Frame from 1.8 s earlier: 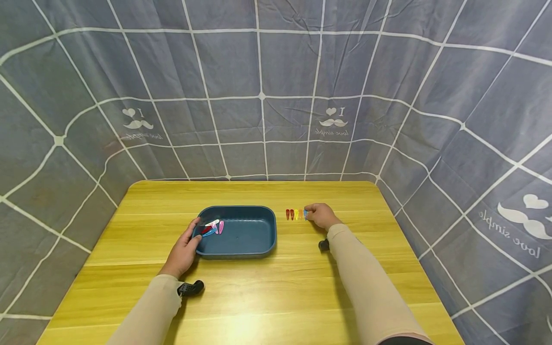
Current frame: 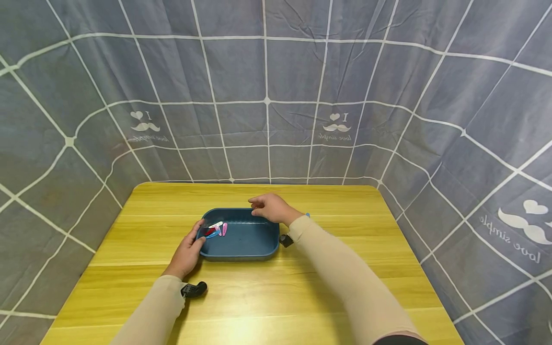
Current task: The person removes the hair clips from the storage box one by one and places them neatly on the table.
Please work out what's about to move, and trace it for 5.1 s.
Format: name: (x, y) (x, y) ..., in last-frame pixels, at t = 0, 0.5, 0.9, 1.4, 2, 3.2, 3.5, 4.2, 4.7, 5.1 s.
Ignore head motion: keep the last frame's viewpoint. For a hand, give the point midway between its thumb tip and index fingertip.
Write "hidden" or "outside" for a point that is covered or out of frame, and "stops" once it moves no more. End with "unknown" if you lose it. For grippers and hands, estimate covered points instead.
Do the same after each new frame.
right hand: (246, 207) (232, 213) (225, 217) (220, 222) (218, 224) (213, 234) stops

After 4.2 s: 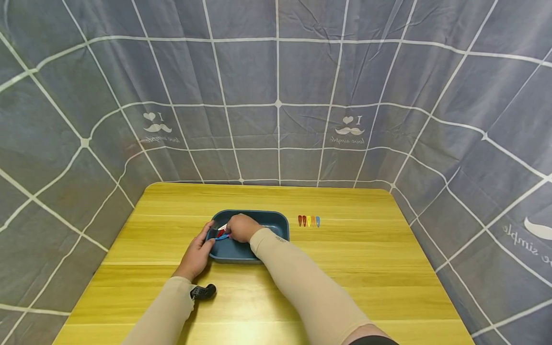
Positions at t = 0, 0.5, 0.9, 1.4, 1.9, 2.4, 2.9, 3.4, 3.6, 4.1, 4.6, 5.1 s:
bright pink hair clip: hidden hidden hidden hidden (233, 225) (239, 219) (251, 212) (262, 203) (269, 201) (287, 197) (308, 197) (324, 205)
right hand: (224, 236) (224, 237) (225, 237) (225, 235) (231, 230) (238, 221) (246, 211) (259, 203) (264, 200) (281, 196) (300, 196) (317, 205)

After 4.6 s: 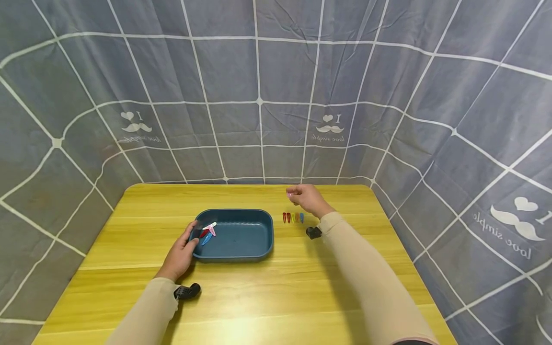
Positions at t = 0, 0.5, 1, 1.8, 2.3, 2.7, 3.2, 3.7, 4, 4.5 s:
bright pink hair clip: (291, 195) (306, 202) (310, 210) (308, 216) stops
right hand: (283, 193) (300, 202) (305, 209) (304, 215) stops

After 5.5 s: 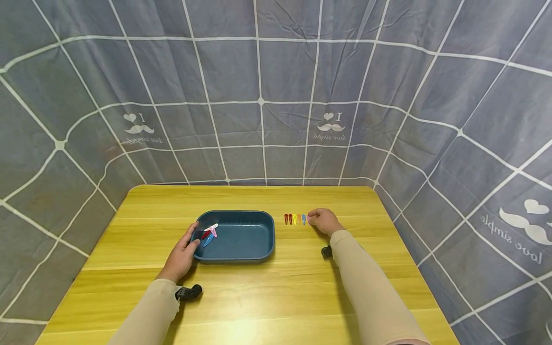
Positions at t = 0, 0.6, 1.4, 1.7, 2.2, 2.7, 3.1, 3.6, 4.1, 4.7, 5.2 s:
right hand: (306, 219) (303, 206) (246, 204) (231, 211) (217, 220) (212, 227) (211, 229) (209, 235) stops

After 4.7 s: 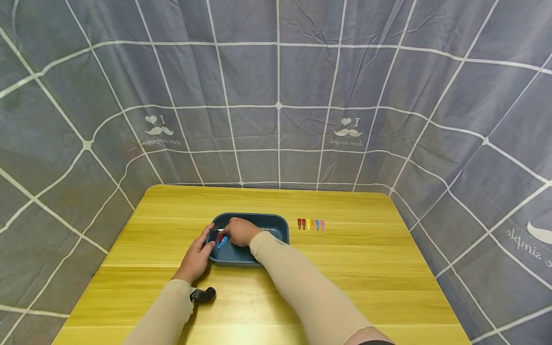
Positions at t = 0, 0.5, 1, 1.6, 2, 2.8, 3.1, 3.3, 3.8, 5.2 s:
pale pink hair clip: hidden hidden hidden (229, 231) (231, 228) (239, 222) (244, 218) (251, 214) (275, 203) (328, 210)
right hand: (223, 239) (225, 238) (227, 235) (228, 233) (229, 230) (236, 226) (241, 221) (248, 214) (269, 202) (323, 210)

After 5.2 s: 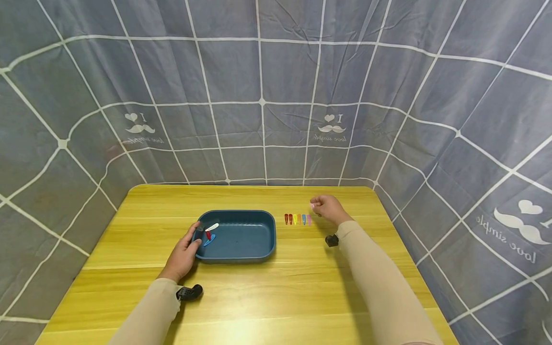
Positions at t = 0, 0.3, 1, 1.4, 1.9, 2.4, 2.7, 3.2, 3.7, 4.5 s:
pale pink hair clip: (313, 205) (315, 208) (315, 214) (314, 217) (314, 218) (314, 219) (314, 219) (314, 219) (314, 219) hidden
right hand: (309, 205) (311, 208) (312, 214) (311, 216) (311, 217) (311, 218) (311, 219) (311, 219) (311, 219) (306, 205)

